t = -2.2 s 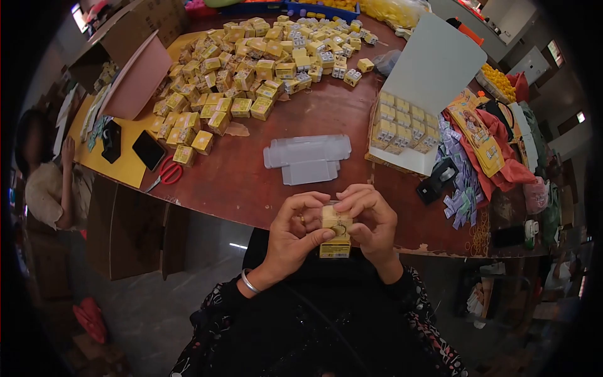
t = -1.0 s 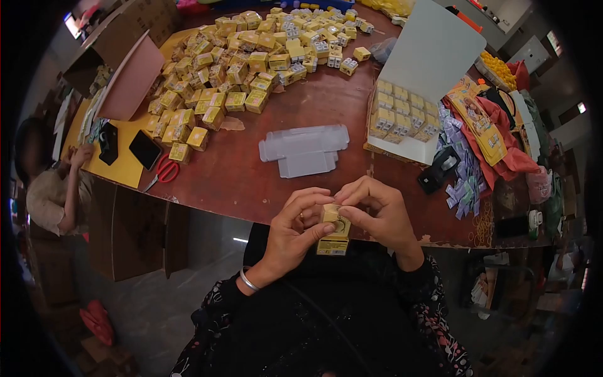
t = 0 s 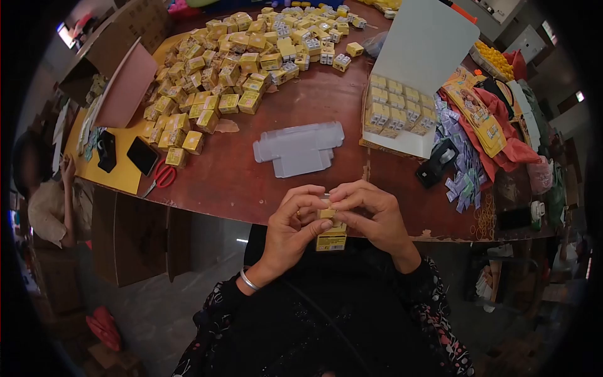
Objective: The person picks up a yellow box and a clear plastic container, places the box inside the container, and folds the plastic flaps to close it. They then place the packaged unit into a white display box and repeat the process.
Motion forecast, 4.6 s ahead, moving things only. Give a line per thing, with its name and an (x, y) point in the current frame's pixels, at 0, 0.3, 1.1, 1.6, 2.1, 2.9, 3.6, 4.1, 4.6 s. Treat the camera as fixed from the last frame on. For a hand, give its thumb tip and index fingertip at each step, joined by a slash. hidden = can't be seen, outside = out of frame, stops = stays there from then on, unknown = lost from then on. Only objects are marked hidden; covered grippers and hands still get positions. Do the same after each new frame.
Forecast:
clear plastic package filled with yellow box and toy: (332, 226) (323, 214) (333, 218) (330, 209) (331, 201) (334, 202) (332, 189) (419, 128) (416, 126)
left hand: (326, 223)/(325, 204) (324, 221)/(318, 207) (335, 220)/(330, 207) (331, 218)/(325, 207) (333, 219)/(328, 209) (336, 224)/(332, 214) (344, 227)/(353, 222) (316, 206)/(321, 197) (294, 150)/(290, 130)
right hand: (337, 217)/(333, 210) (434, 169)/(431, 161) (439, 176)/(435, 176) (432, 188)/(431, 193) (345, 215)/(340, 206) (344, 213)/(338, 196) (356, 198)/(357, 171) (426, 133)/(427, 110) (419, 128)/(423, 117)

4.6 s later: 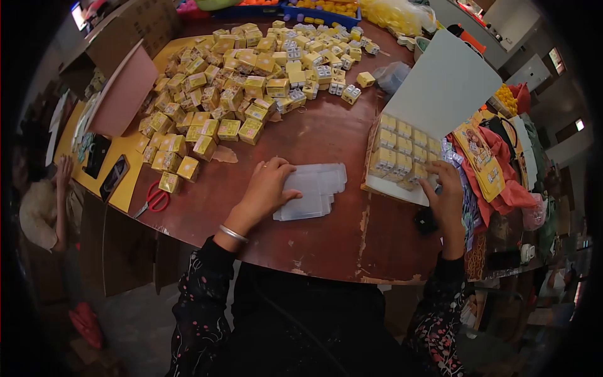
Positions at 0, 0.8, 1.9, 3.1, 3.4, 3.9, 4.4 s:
clear plastic folding container: (307, 189) (307, 229) (277, 250) (301, 255) (311, 260) stops
small yellow printed box: (251, 131) (251, 131) (251, 131) (362, 227) (371, 230) (359, 232) (357, 243)
left hand: (295, 192)/(292, 170) (305, 237)/(307, 213) (276, 272)/(272, 229) (296, 263)/(288, 228) (307, 268)/(299, 233) (311, 272)/(301, 234) (312, 270)/(304, 236)
right hand: (425, 181)/(431, 171) (337, 260)/(321, 230) (295, 162)/(288, 168) (366, 237)/(364, 212) (371, 240)/(367, 213) (358, 242)/(366, 221) (365, 250)/(366, 223)

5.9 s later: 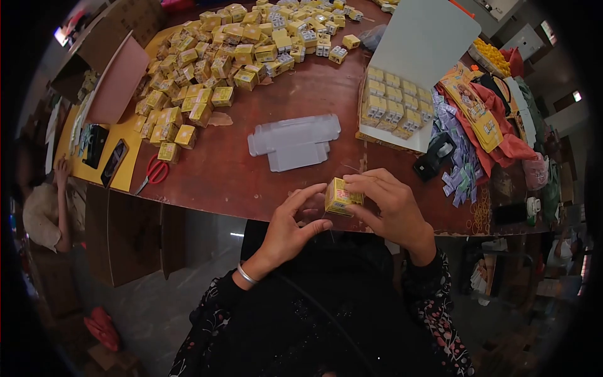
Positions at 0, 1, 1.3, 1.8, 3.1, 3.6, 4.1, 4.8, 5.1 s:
clear plastic folding container: (332, 209) (330, 199) (333, 200) (330, 206) (333, 194) (343, 198) (341, 198) (325, 187) (329, 188)
small yellow printed box: (343, 197) (330, 195) (332, 201) (329, 204) (339, 194) (350, 198) (348, 198) (325, 187) (331, 187)
left hand: (331, 226)/(326, 187) (326, 213)/(323, 188) (328, 216)/(324, 194) (331, 222)/(327, 189) (329, 212)/(325, 192) (338, 212)/(334, 192) (336, 212)/(332, 194) (324, 210)/(321, 195) (329, 212)/(332, 200)
right hand: (350, 208)/(351, 186) (339, 207)/(340, 182) (342, 208)/(348, 190) (336, 211)/(340, 198) (432, 164)/(430, 158) (438, 165)/(433, 166) (429, 172)/(425, 175) (426, 180)/(425, 181) (350, 208)/(345, 199)

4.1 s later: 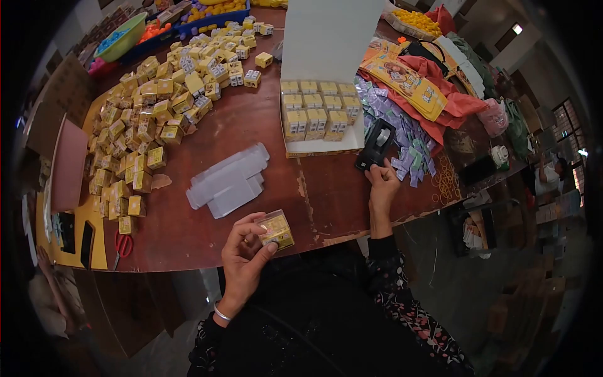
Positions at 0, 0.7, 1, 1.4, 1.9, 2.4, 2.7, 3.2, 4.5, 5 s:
clear plastic folding container: (274, 231) (254, 228) (258, 227) (261, 226) (264, 227) (250, 219) (209, 213) (210, 223) (242, 230) (243, 230)
small yellow printed box: (275, 233) (255, 229) (259, 228) (262, 227) (264, 229) (257, 217) (211, 216) (213, 228) (244, 236) (245, 235)
yellow cube keychain toy: hidden hidden hidden hidden hidden (178, 118) (178, 118) (187, 115) (289, 204) (269, 208)
left hand: (274, 246)/(264, 230) (261, 248)/(251, 236) (268, 247)/(262, 239) (269, 246)/(263, 239) (273, 249)/(262, 235) (261, 246)/(230, 233) (218, 239)/(185, 206) (215, 241)/(198, 212) (245, 250)/(228, 217) (246, 249)/(230, 217)
right hand: (373, 165)/(370, 169) (367, 177)/(367, 179) (282, 241)/(275, 234) (277, 234)/(277, 212) (282, 236)/(270, 231) (279, 228)/(270, 198) (229, 233)/(222, 207) (189, 120)/(197, 103) (302, 196)/(305, 176) (292, 208)/(300, 197)

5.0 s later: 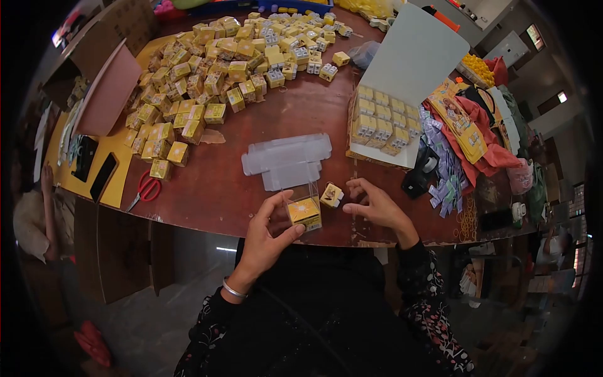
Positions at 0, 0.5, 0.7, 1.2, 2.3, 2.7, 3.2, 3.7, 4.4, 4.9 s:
clear plastic folding container: (304, 208) (293, 207) (294, 208) (299, 211) (296, 212) (294, 207) (317, 221) (319, 218) (318, 214) (320, 234)
small yellow printed box: (304, 214) (294, 213) (294, 213) (300, 218) (296, 217) (294, 210) (316, 226) (320, 234) (315, 231) (320, 250)
yellow cube keychain toy: (332, 195) (331, 200) (340, 209) (342, 210) (354, 164) (383, 171) (342, 195) (319, 216) (318, 213) (322, 234)
left hand: (303, 227)/(293, 193) (293, 226)/(280, 191) (293, 226)/(281, 192) (300, 230)/(289, 196) (287, 225)/(291, 198) (295, 227)/(283, 194) (313, 242)/(304, 198) (315, 244)/(305, 196) (311, 241)/(294, 187) (316, 243)/(315, 214)
right hand: (345, 202)/(351, 195) (327, 186)/(338, 178) (341, 200)/(340, 179) (343, 224)/(345, 201) (367, 172)/(359, 156) (377, 181)/(401, 167) (351, 203)/(362, 170) (338, 212)/(336, 192) (345, 221)/(354, 160) (327, 229)/(324, 209)

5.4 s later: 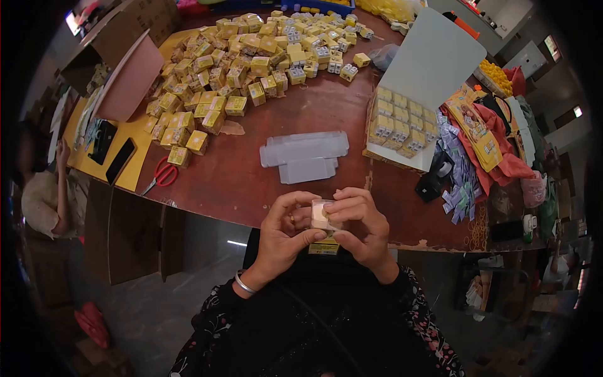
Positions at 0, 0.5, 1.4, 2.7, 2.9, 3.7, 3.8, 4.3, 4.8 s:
clear plastic folding container: (324, 226) (327, 230) (329, 232) (337, 218) (342, 219) (339, 203) (337, 204) (343, 204) (344, 207)
small yellow printed box: (324, 243) (326, 246) (327, 248) (337, 232) (341, 233) hidden hidden hidden hidden
yellow cube keychain toy: (323, 218) (329, 223) (331, 228) (337, 209) (342, 211) (339, 202) (338, 203) (343, 204) (345, 206)
left hand: (324, 233)/(316, 203) (329, 235)/(328, 204) (329, 233)/(329, 209) (328, 219)/(327, 201) (332, 221)/(333, 202) (335, 228)/(338, 214) (332, 228)/(337, 214) (338, 228)/(340, 215) (338, 231)/(346, 222)
right hand: (332, 233)/(336, 215) (340, 218)/(342, 208) (341, 224)/(340, 215) (444, 188)/(440, 188) (432, 193)/(428, 195) (358, 222)/(355, 214) (351, 220)/(349, 212) (352, 215)/(362, 204) (350, 223)/(347, 206)

